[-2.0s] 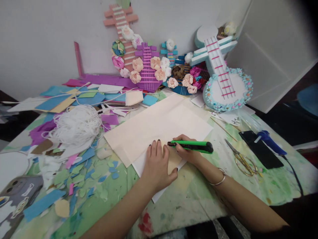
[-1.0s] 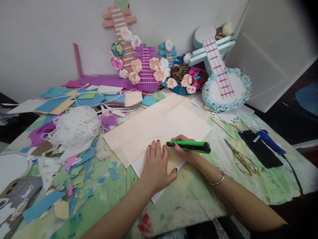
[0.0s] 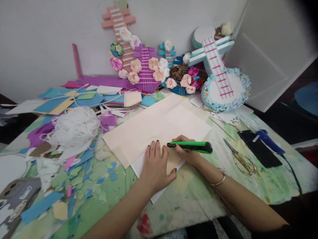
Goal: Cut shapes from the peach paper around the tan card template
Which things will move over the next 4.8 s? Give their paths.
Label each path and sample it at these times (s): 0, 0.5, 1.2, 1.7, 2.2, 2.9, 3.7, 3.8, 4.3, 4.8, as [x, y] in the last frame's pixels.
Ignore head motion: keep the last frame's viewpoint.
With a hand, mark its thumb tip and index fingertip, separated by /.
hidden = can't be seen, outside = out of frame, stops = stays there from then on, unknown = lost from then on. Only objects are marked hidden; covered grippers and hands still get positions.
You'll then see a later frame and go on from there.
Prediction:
green and black utility knife: [190, 145] [191, 146] [192, 145] [197, 143] [195, 137] [193, 138] stops
right hand: [175, 146]/[173, 143] [175, 146]/[174, 143] [176, 146]/[174, 144] [181, 140]/[179, 138] [176, 138]/[176, 133] [172, 146]/[173, 145] stops

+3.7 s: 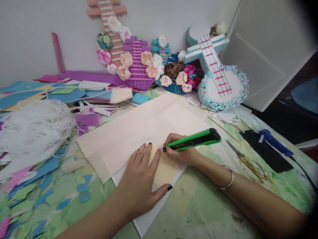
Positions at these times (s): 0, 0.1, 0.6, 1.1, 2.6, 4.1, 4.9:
green and black utility knife: [192, 141] [192, 140] [193, 140] [194, 141] [195, 143] [194, 144] [197, 146]

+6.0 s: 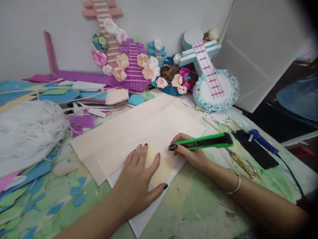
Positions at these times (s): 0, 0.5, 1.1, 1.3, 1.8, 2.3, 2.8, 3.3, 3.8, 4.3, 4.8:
green and black utility knife: [201, 143] [200, 155] [199, 157] [199, 156] [198, 159] [200, 163] [201, 163] [202, 166] [204, 166] stops
right hand: [175, 147]/[173, 146] [172, 156]/[170, 152] [172, 156]/[169, 152] [172, 156]/[169, 152] [171, 157]/[168, 155] [172, 159]/[169, 156] [174, 158]/[170, 156] [174, 160]/[171, 157] [175, 160]/[171, 158] stops

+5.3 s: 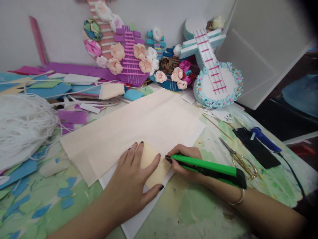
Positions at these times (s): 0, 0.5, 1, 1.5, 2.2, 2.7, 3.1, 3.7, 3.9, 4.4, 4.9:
green and black utility knife: [205, 167] [205, 168] [207, 168] [208, 169] [209, 169] [210, 170] [212, 168] [213, 169] stops
right hand: [174, 161]/[170, 158] [174, 161]/[170, 159] [174, 162]/[171, 160] [175, 162]/[172, 161] [176, 163]/[172, 161] [176, 164]/[173, 162] [177, 163]/[174, 162] [177, 164]/[175, 164] stops

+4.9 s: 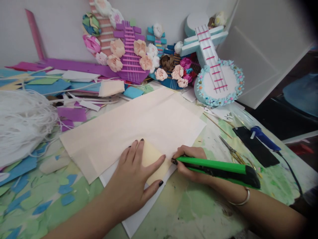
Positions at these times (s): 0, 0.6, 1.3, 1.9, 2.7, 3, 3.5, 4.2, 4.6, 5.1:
green and black utility knife: [215, 168] [217, 170] [219, 170] [210, 157] [145, 126] [145, 128] stops
left hand: [155, 177]/[166, 157] [156, 177]/[166, 157] [156, 177]/[166, 157] [162, 178]/[162, 155] [162, 180]/[160, 154] stops
right hand: [179, 163]/[177, 163] [180, 163]/[177, 164] [181, 164]/[178, 164] [166, 145]/[163, 137] [127, 136]/[130, 139] [126, 139]/[127, 142] stops

